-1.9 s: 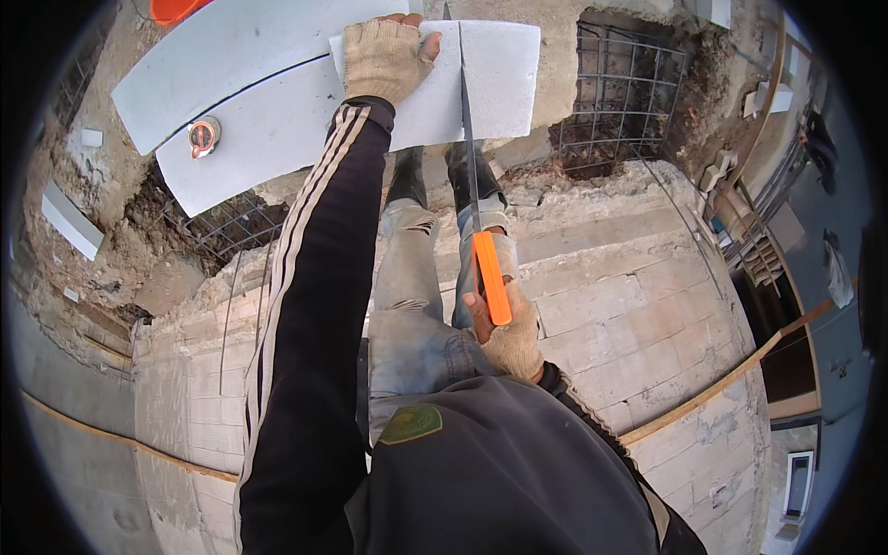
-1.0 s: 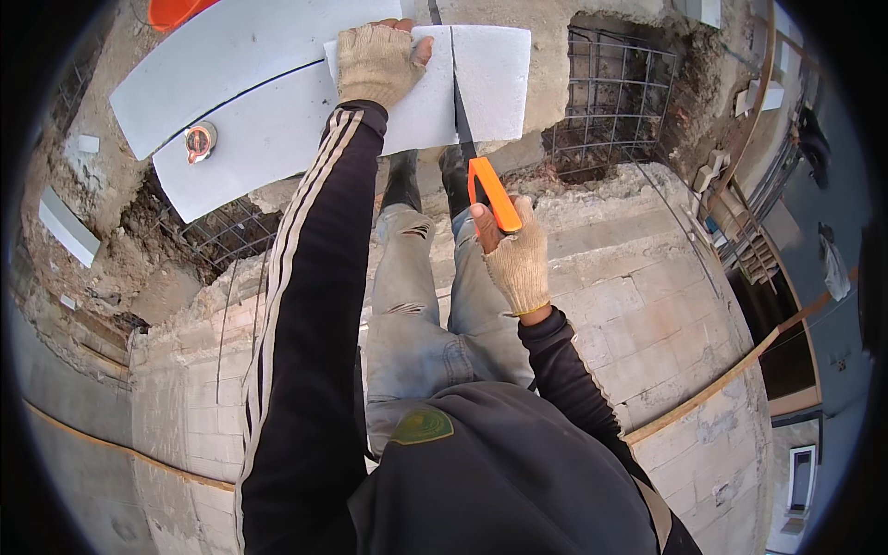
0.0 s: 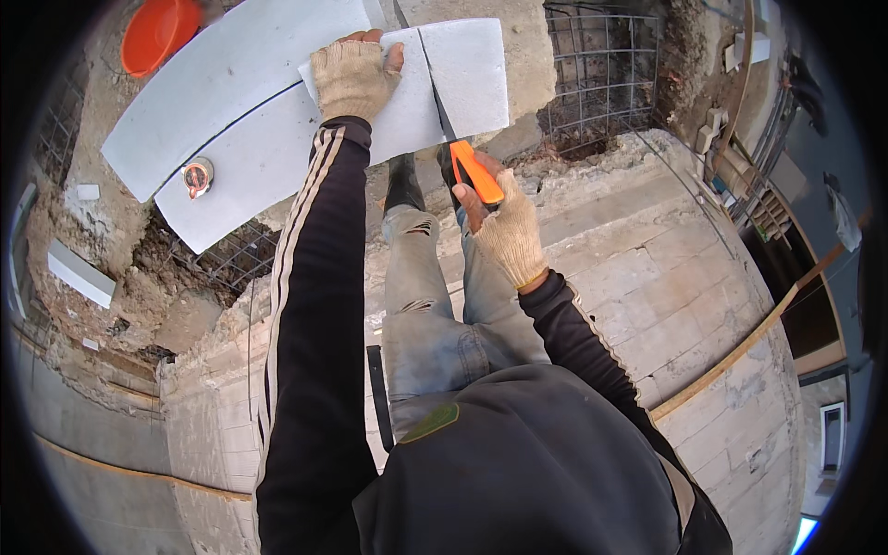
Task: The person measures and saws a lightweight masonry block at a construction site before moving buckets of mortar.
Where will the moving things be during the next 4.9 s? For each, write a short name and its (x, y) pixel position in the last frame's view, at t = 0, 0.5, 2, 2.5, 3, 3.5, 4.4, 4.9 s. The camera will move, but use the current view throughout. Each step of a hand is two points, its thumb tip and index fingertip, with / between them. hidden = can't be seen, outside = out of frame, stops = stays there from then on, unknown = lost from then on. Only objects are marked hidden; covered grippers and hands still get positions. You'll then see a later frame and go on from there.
hand saw with orange handle: (451, 135) (461, 184) (468, 160) (459, 194) (464, 190) (457, 162) (587, 145) outside
right hand: (464, 214)/(485, 176) (480, 273)/(502, 231) (478, 205)/(499, 178) (485, 262)/(507, 226) (486, 253)/(504, 217) (463, 226)/(487, 192) (593, 242)/(621, 204) (537, 44)/outside

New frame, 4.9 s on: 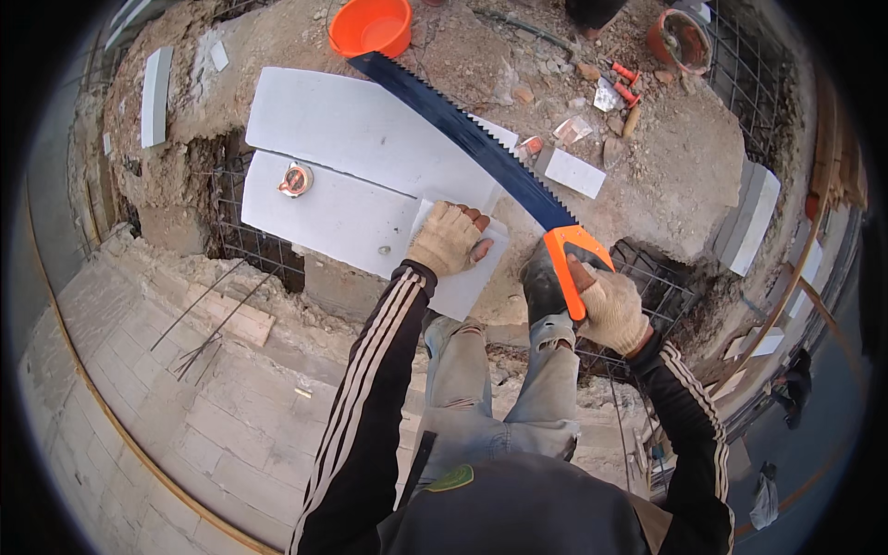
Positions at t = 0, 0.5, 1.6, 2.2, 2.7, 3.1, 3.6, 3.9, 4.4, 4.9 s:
hand saw with orange handle: (493, 161) (409, 146) stops
small white masonry block piece: (573, 172) (573, 172) (598, 173) (694, 227) (727, 216) (699, 182) (649, 127) (668, 118) stops
left hand: (483, 245)/(478, 224) (478, 249)/(475, 226) (466, 257)/(464, 231) (566, 240)/(562, 192) (551, 271)/(532, 262) (529, 292)/(516, 284) (576, 241)/(558, 229) (576, 254)/(562, 242) (566, 266)/(551, 250) (589, 312)/(572, 290)
right hand: (574, 308)/(566, 253) (511, 223)/(490, 197) (595, 193)/(612, 168) (678, 243)/(666, 215) (702, 216)/(707, 209) (687, 189)/(668, 187) (587, 123)/(602, 138) (636, 163)/(633, 172) (655, 181)/(637, 184) (614, 402)/(610, 401)

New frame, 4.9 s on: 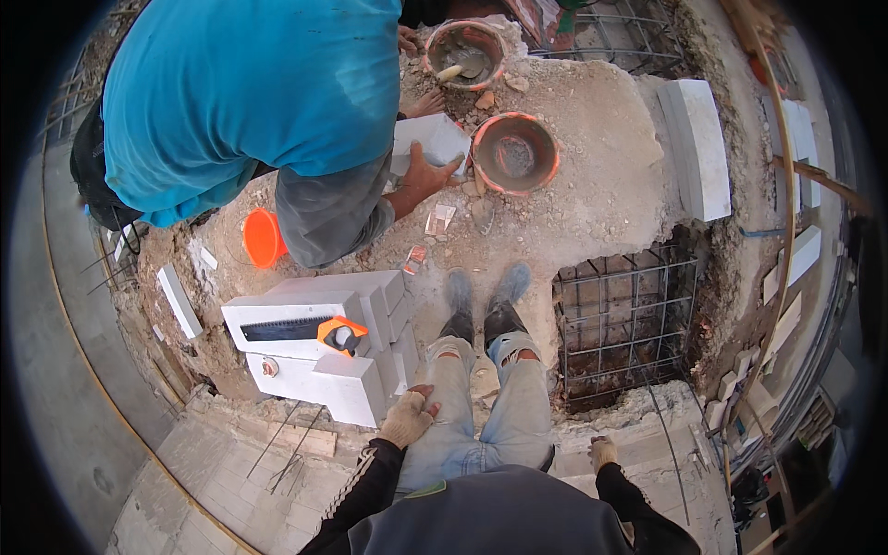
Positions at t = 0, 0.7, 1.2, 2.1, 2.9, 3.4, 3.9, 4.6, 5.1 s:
left hand: (436, 409)/(428, 392) (386, 405)/(383, 382) (384, 394)/(378, 373) (425, 303)/(421, 299) (580, 235)/(566, 229) (625, 236)/(610, 232) (622, 197)/(606, 196) (614, 181)/(609, 181) (598, 200)/(592, 199)
right hand: (594, 441)/(592, 440) (555, 451)/(549, 447) (563, 444)/(555, 440) (641, 407)/(633, 401) (737, 354)/(727, 349) (755, 352)/(749, 345) (774, 330)/(765, 327) (747, 340)/(743, 334) (767, 312)/(760, 311)

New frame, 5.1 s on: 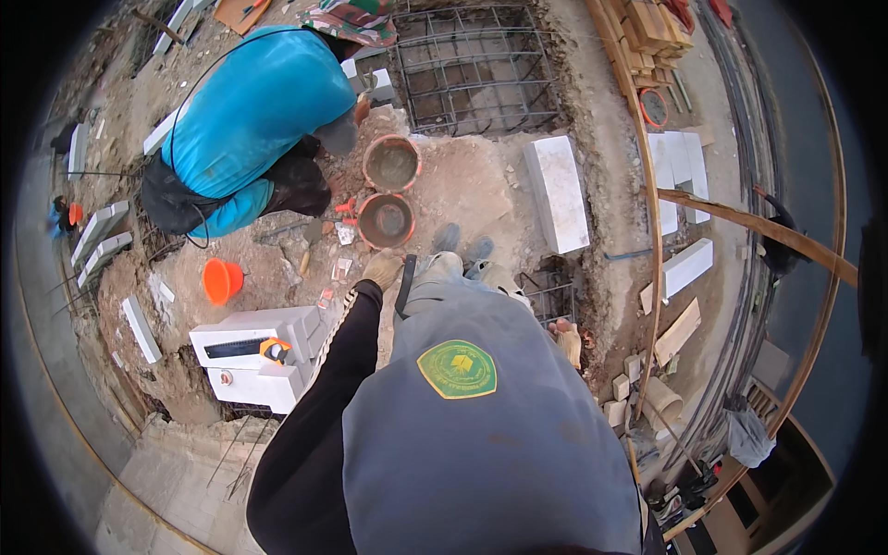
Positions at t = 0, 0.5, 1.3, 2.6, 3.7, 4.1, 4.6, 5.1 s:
left hand: (403, 264)/(402, 263) (398, 285)/(395, 284) (428, 334)/(428, 332) (382, 293)/(384, 293) (464, 230)/(457, 233) (583, 368)/(582, 370) (601, 352)/(599, 352) (626, 357)/(625, 354)
right hand: (564, 320)/(558, 320) (568, 297)/(564, 298) (576, 253)/(571, 254) (576, 289)/(563, 290) (681, 183)/(680, 183) (662, 117)/(671, 117) (666, 104)/(662, 105) (691, 101)/(697, 108)

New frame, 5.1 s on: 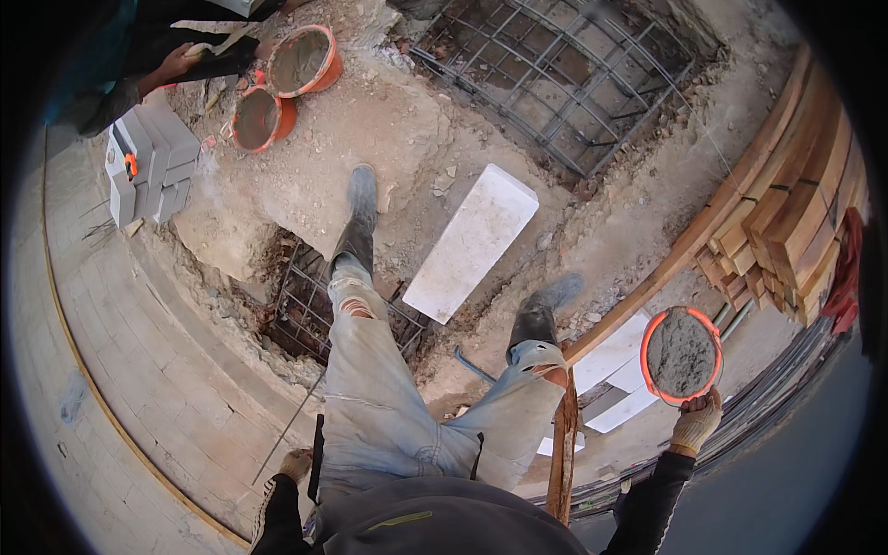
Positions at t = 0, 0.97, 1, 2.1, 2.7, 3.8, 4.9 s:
orange bucket full of mortar: (681, 355) (314, 146) stops
empty mortar-stained orange bucket: (261, 118) (261, 118) (261, 118) (264, 120) (181, 329) (127, 334) (134, 174)
left hand: (307, 459)/(312, 456) (318, 428)/(321, 429) (314, 424)/(317, 426) (236, 118)/(239, 116) (160, 329)/(169, 319) (106, 353)/(109, 342) (152, 302)/(156, 296)
right hand: (716, 388)/(709, 406) (315, 152)/(328, 151) (311, 151)/(323, 150) (585, 351)/(595, 358) (599, 317)/(601, 316) (121, 216)/(141, 206) (95, 193)/(100, 194)

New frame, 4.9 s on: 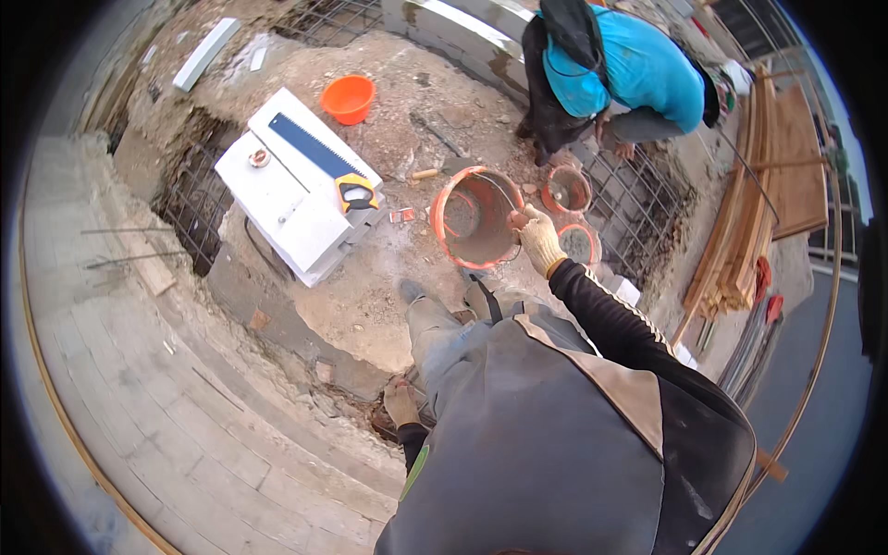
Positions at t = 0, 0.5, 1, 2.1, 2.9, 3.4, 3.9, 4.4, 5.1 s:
empty mortar-stained orange bucket: (479, 218) (598, 332) (558, 395) (553, 382) (621, 359) (684, 358) (716, 346) stops
left hand: (403, 383)/(402, 376) (347, 291)/(349, 290) (487, 241)/(485, 236) (547, 189)/(542, 192) (572, 226)/(568, 225) (543, 229)/(539, 229) (554, 270)/(546, 266) (575, 277)/(567, 272) (550, 263)/(545, 263)
right hand: (514, 215)/(514, 221) (607, 340)/(601, 341) (571, 406)/(570, 401) (552, 406)/(552, 401) (629, 375)/(628, 373) (701, 372)/(699, 369) (607, 376)/(605, 373) (580, 429)/(578, 426) (638, 385)/(633, 382)

